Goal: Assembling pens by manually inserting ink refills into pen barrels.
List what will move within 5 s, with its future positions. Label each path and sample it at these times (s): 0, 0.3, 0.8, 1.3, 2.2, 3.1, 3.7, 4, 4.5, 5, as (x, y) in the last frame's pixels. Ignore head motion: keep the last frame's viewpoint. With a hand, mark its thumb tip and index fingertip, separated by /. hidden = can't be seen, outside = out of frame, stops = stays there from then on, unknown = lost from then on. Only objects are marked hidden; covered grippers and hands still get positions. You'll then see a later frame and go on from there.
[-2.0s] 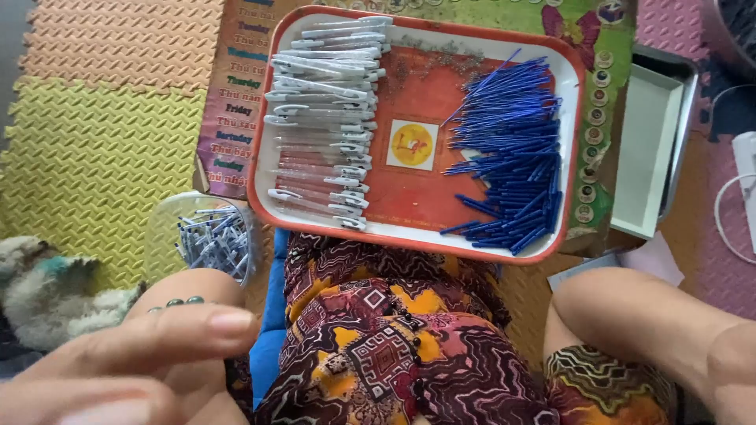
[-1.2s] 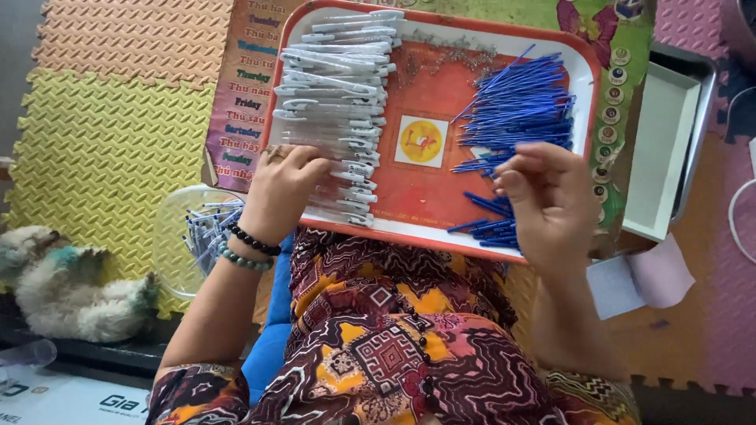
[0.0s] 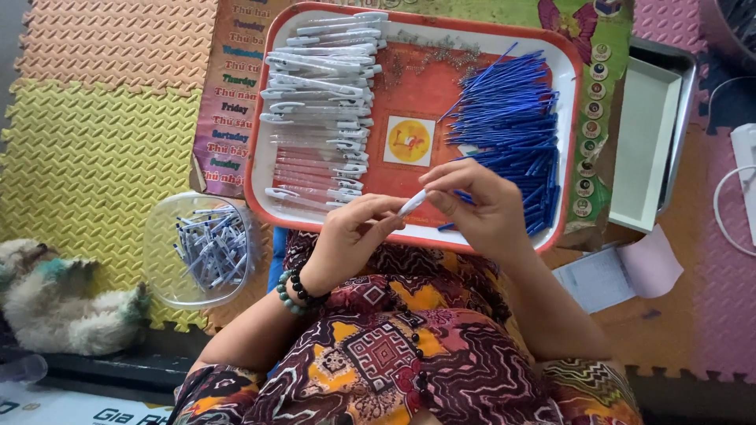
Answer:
thin blue ink refill: hidden hidden (471, 147) (461, 162) (399, 204) hidden hidden hidden hidden hidden
right hand: (424, 193)/(427, 186) (510, 112)/(506, 112) (510, 128)/(503, 127) (509, 130)/(484, 131) (471, 196)/(478, 191) (450, 167)/(452, 164) (446, 172)/(446, 170) (440, 181)/(439, 168) (449, 171)/(446, 164) (442, 179)/(436, 171)

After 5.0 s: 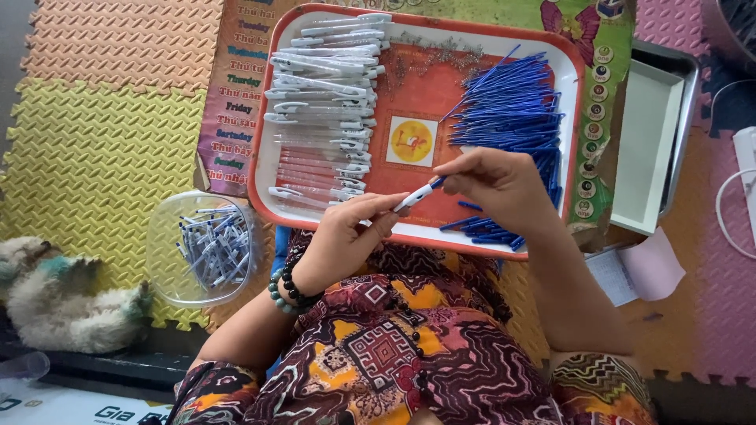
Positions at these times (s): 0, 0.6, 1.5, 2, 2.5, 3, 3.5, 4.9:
clear pen barrel with white clip: (398, 209) (398, 211) (274, 254) hidden hidden hidden hidden hidden
clear pen barrel with white clip: hidden hidden hidden hidden hidden hidden (382, 117) (410, 186)
blue pen plunger: (437, 182) (430, 190) (308, 242) hidden hidden hidden hidden hidden
small metal spring: hidden hidden hidden hidden (429, 78) (457, 86) (426, 104) (438, 159)
left hand: (393, 214)/(406, 193) (394, 216)/(406, 196) (283, 257)/(297, 242) (208, 242)/(218, 223) (316, 154)/(319, 146) (317, 147)/(322, 141) (404, 137)/(395, 116) (408, 186)/(423, 177)
right hand: (444, 179)/(438, 170) (433, 185)/(427, 182) (477, 100)/(471, 87) (422, 66)/(425, 71) (428, 79)/(428, 80) (456, 74)/(461, 73) (434, 93)/(437, 90) (439, 153)/(447, 145)

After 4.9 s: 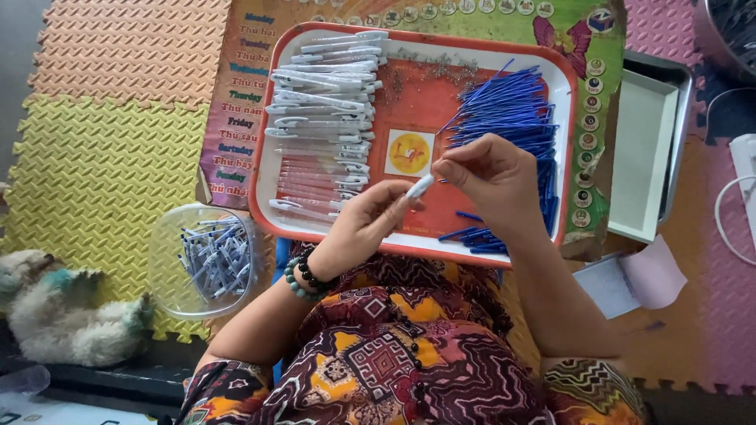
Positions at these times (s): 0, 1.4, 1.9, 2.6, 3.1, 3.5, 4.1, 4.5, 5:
clear pen barrel with white clip: (408, 198) (377, 199) (392, 201) (397, 216) stops
blue pen plunger: hidden hidden hidden hidden (449, 187) (430, 198) (432, 179) (432, 180) (427, 187)
left hand: (406, 199)/(420, 190) (374, 194)/(381, 170) (393, 208)/(400, 182) (399, 220)/(411, 196) (397, 223)/(405, 196) (397, 225)/(410, 201) (401, 227)/(409, 196) (399, 226)/(406, 203) (396, 224)/(401, 202)
right hand: (435, 166)/(443, 159) (498, 120)/(503, 121) (454, 159)/(450, 154) (452, 198)/(442, 186) (448, 194)/(443, 185) (433, 197)/(430, 191) (440, 169)/(443, 160) (439, 174)/(438, 169) (429, 185)/(427, 183)

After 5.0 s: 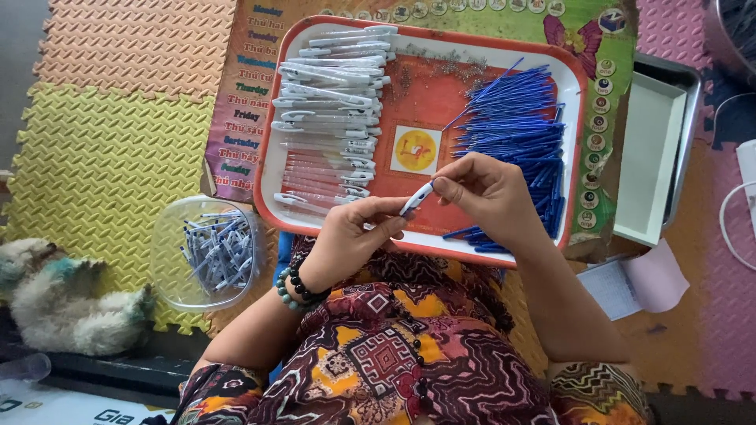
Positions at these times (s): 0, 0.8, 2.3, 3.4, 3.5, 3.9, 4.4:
clear pen barrel with white clip: (403, 213) (371, 165) hidden hidden hidden hidden hidden
clear pen barrel with white clip: hidden hidden hidden (414, 195) (404, 202) (393, 200) (397, 199)
thin blue ink refill: hidden (490, 79) (490, 79) (490, 79) (490, 79) (476, 112) (459, 149)
blue pen plunger: (433, 183) (366, 107) hidden hidden hidden hidden hidden
left hand: (401, 220)/(407, 198) (376, 190)/(354, 119) (335, 107)/(347, 86) (409, 200)/(417, 178) (402, 202)/(412, 171) (396, 207)/(405, 178) (397, 205)/(405, 179)
right hand: (436, 181)/(434, 179) (438, 148)/(439, 140) (432, 133)/(438, 126) (434, 176)/(435, 171) (463, 129)/(459, 126) (509, 71)/(511, 69) (494, 129)/(481, 127)

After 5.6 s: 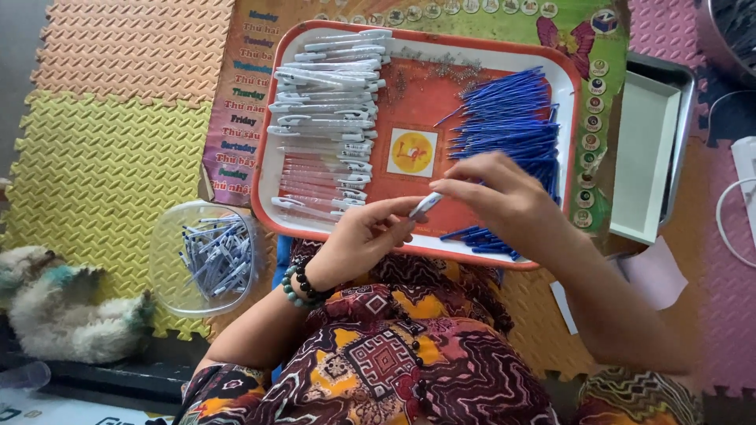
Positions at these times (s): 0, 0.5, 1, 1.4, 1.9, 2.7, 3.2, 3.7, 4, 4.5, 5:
clear pen barrel with white clip: (411, 216) (369, 206) (361, 208) (364, 209) (359, 203) (394, 217) (391, 216) stops
blue pen plunger: hidden hidden hidden hidden (508, 199) (421, 188) (422, 187) (427, 179) (423, 179) (421, 185) (418, 190)
pile of blue pen plungers: (506, 217) (509, 205) (458, 184) (437, 140) (428, 153) stops
left hand: (413, 222)/(425, 197) (369, 215)/(380, 190) (361, 214)/(367, 188) (364, 215)/(370, 188) (361, 210)/(366, 181) (391, 224)/(401, 199) (390, 220)/(400, 195) (390, 221)/(401, 196) (387, 220)/(398, 195) (386, 218)/(395, 195) (383, 222)/(393, 201)
right hand: (460, 189)/(446, 186) (501, 252)/(488, 185) (415, 221)/(409, 165) (385, 175)/(390, 109) (505, 218)/(506, 197) (432, 188)/(424, 172) (432, 184)/(425, 179) (433, 171)/(430, 149) (434, 167)/(432, 158) (429, 181)/(422, 177) (423, 189)/(420, 188)

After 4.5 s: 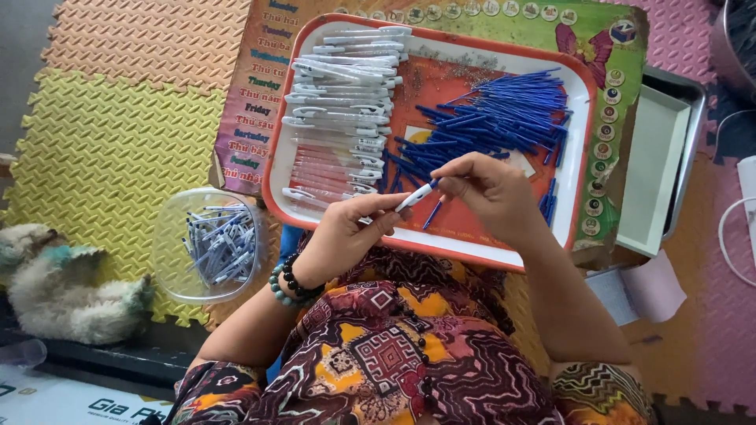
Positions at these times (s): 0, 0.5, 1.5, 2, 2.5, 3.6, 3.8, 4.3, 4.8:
clear pen barrel with white clip: hidden hidden hidden hidden hidden (393, 194) (398, 197) (428, 218) (427, 225)
small metal spring: hidden hidden hidden hidden hidden (469, 163) (470, 171) (449, 183) hidden
left hand: (398, 213)/(408, 191) (394, 217)/(405, 196) (209, 227)/(209, 221) (331, 165)/(341, 162) (333, 135)/(343, 119) (395, 212)/(418, 196) (403, 218)/(394, 150) (422, 237)/(438, 191) (414, 246)/(434, 203)
right hand: (443, 179)/(437, 174) (436, 186)/(433, 185) (499, 105)/(501, 102) (438, 80)/(444, 81) (454, 106)/(451, 95) (474, 171)/(472, 160) (470, 180)/(468, 161) (448, 189)/(457, 172) (454, 199)/(452, 194)

